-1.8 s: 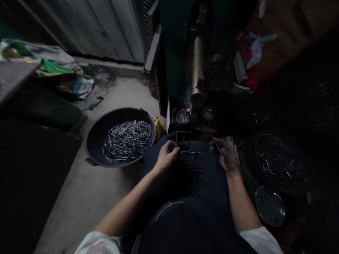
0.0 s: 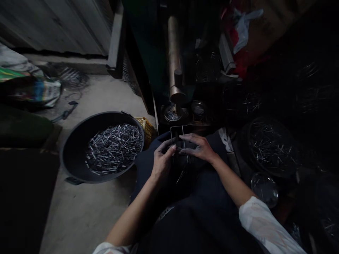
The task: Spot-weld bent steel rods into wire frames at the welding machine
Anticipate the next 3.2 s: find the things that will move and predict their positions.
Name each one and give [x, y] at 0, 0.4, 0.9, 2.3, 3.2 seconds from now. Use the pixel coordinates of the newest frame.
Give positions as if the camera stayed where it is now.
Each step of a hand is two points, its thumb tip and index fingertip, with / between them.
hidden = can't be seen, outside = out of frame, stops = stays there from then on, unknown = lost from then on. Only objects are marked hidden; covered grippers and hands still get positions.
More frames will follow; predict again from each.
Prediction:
bent steel wire frame: [175, 133] [174, 129] [172, 126] [166, 106] hidden
short straight steel rod: [184, 137] [182, 133] [180, 130] [173, 106] hidden
left hand: [176, 146]/[176, 139] [175, 142]/[174, 136] [174, 140]/[173, 133] [170, 113]/[168, 111] [176, 164]/[176, 162]
right hand: [183, 153]/[179, 137] [181, 149]/[178, 132] [180, 147]/[176, 130] [182, 114]/[184, 118] [242, 150]/[241, 150]

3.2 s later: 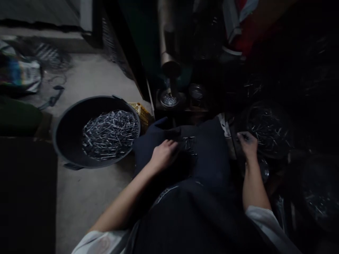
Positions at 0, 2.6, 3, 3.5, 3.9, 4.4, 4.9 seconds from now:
bent steel wire frame: hidden [170, 131] [171, 126] [172, 125] stops
bunch of short steel rods: [244, 136] hidden [191, 144] [192, 141] [194, 141] [193, 141] [192, 139]
left hand: [173, 149]/[173, 147] [169, 143]/[167, 136] [174, 139]/[171, 130] [175, 137]/[171, 127] stops

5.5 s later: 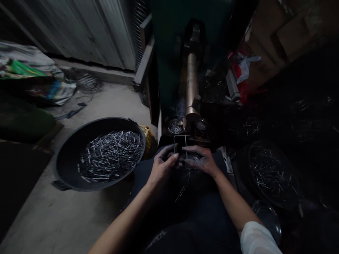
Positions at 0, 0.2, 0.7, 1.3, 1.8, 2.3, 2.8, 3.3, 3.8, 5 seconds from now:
bent steel wire frame: [179, 142] [179, 140] [178, 138] [178, 135] [178, 122] [174, 121] hidden hidden hidden hidden
bent steel wire frame: hidden hidden hidden hidden hidden hidden hidden hidden [176, 157] [182, 147]
bunch of short steel rods: [197, 161] [197, 159] [197, 158] [198, 155] [202, 137] [205, 142] [218, 156] [220, 161] [206, 177] [200, 166]
short straight steel rod: [186, 146] [186, 145] [185, 142] [185, 140] [185, 122] [180, 121] hidden hidden hidden hidden
short straight steel rod: hidden hidden hidden hidden hidden hidden hidden [214, 152] [197, 160] [188, 152]
left hand: [180, 155]/[177, 145] [179, 153]/[177, 143] [179, 151]/[177, 142] [179, 146]/[176, 138] [180, 128]/[178, 124] [176, 128]/[173, 125] [161, 166]/[159, 163] [179, 177]/[181, 175] [178, 163]/[172, 165] [185, 155]/[180, 154]
right hand: [186, 163]/[184, 150] [186, 161]/[184, 149] [186, 160]/[184, 148] [185, 153]/[186, 142] [190, 132]/[189, 133] [196, 141]/[195, 137] [212, 156]/[209, 156] [210, 159]/[213, 156] [195, 176]/[194, 165] [187, 168]/[184, 157]

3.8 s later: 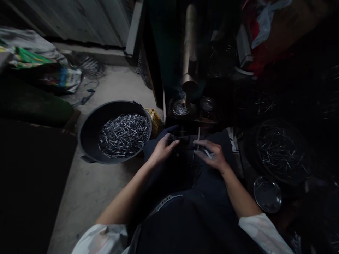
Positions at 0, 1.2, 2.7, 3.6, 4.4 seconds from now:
bent steel wire frame: [178, 135] [182, 125] [179, 113] [176, 98] hidden
bunch of short steel rods: [207, 153] [200, 143] [197, 131] [201, 113] [218, 133]
short straight steel rod: [199, 137] [189, 129] [186, 118] [183, 98] hidden
left hand: [180, 140]/[175, 142] [186, 131]/[181, 132] [181, 120]/[179, 120] [179, 97]/[175, 100] unknown
right hand: [196, 152]/[195, 142] [188, 144]/[185, 134] [186, 134]/[182, 124] [190, 107]/[190, 110] [211, 132]/[216, 130]

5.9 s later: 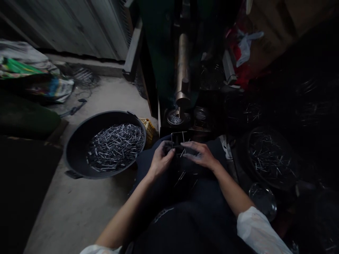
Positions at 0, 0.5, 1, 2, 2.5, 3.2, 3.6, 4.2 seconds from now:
bent steel wire frame: [176, 138] [178, 137] [177, 136] [174, 127] [174, 125] [172, 111] [171, 108] hidden
short straight steel rod: [184, 141] [185, 140] [184, 139] [182, 131] [181, 128] [178, 110] [177, 108] hidden
left hand: [177, 149]/[174, 146] [180, 148]/[176, 145] [178, 147]/[175, 142] [176, 138]/[173, 134] [175, 135]/[173, 132] [172, 114]/[169, 113] [172, 113]/[169, 112] unknown
right hand: [184, 156]/[180, 145] [184, 156]/[182, 143] [183, 154]/[180, 143] [181, 147]/[179, 136] [181, 145]/[179, 131] [198, 127]/[197, 128] [196, 128]/[195, 130] [198, 135]/[198, 134]

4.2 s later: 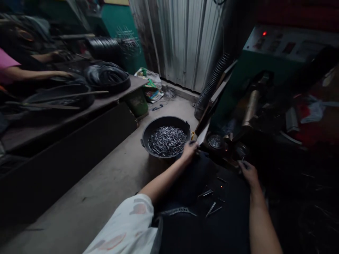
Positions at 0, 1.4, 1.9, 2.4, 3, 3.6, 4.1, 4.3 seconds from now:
bunch of short steel rods: [244, 164] [239, 170] [239, 170] [239, 170] stops
right hand: [239, 161]/[237, 162] [235, 171]/[235, 172] [235, 171]/[235, 172] unknown

